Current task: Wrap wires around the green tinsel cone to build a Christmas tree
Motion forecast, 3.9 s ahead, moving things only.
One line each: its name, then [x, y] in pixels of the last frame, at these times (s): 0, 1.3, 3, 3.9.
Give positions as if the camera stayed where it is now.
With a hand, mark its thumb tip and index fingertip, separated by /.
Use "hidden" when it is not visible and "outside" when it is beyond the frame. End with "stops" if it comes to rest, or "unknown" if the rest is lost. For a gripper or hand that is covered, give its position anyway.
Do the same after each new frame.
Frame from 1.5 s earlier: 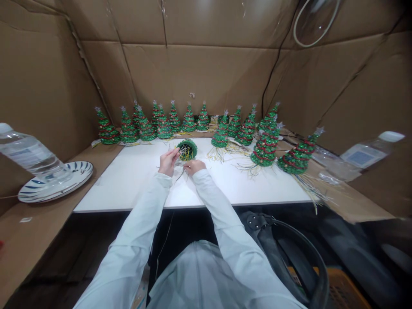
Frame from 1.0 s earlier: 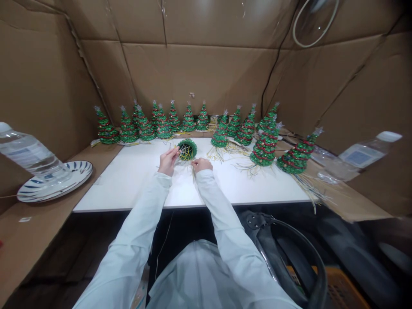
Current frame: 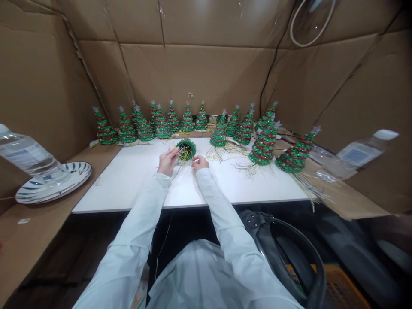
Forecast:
left hand: [179, 150]/[178, 148] [184, 152]/[183, 150] [186, 152]/[186, 151] [182, 150]/[182, 150]
right hand: [194, 163]/[192, 161] [187, 154]/[184, 154] [183, 156]/[183, 158] [190, 168]/[186, 169]

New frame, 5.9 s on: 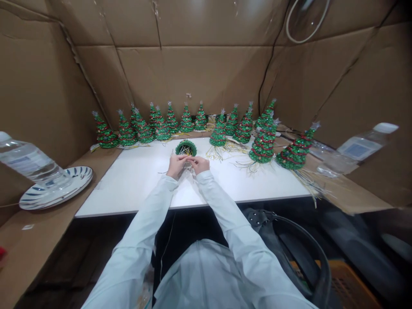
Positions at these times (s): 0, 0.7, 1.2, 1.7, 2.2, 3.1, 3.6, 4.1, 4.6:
right hand: [188, 160]/[187, 159] [191, 154]/[189, 152] [191, 155]/[188, 153] [190, 159]/[186, 154] [186, 154]/[185, 154] [188, 150]/[186, 153] [181, 171]/[180, 171] [187, 168]/[185, 167] [187, 156]/[187, 154]

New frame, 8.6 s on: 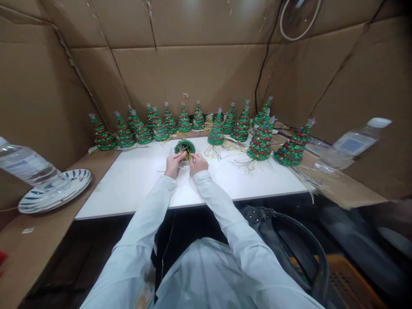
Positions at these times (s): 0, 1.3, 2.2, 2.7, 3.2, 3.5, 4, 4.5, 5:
left hand: [186, 155]/[185, 152] [185, 154]/[184, 151] [186, 154]/[185, 153] [185, 154]/[184, 153] [182, 152]/[181, 151] [182, 152]/[181, 151] [184, 152]/[184, 150] [189, 154]/[190, 152] [193, 156]/[194, 156]
right hand: [192, 158]/[189, 155] [189, 156]/[189, 152] [190, 161]/[186, 158] [188, 160]/[186, 158] [186, 163]/[185, 164] [184, 163]/[184, 165] [183, 160]/[182, 162] [186, 155]/[186, 155] [192, 153]/[191, 153]

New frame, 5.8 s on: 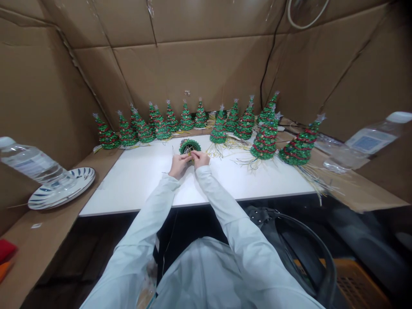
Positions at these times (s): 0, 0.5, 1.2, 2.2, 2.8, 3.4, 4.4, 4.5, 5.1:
right hand: [192, 154]/[189, 153] [188, 154]/[189, 152] [192, 152]/[189, 152] [204, 151]/[203, 142] [196, 152]/[196, 154] [200, 154]/[195, 149] [199, 153]/[197, 151] stops

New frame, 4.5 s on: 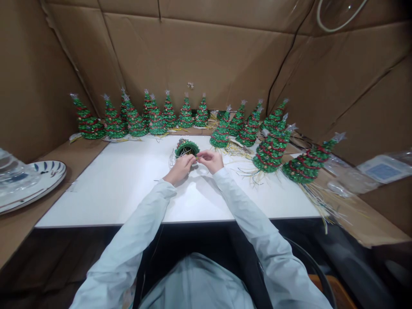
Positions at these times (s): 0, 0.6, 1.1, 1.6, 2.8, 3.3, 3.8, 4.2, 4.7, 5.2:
right hand: [198, 158]/[196, 156] [197, 157]/[197, 155] [197, 157]/[197, 155] [197, 162]/[202, 158] [196, 162]/[199, 160] [199, 159]/[196, 161] [198, 160]/[195, 161] [197, 160]/[196, 162] [194, 163]/[199, 165] [195, 161]/[197, 162]

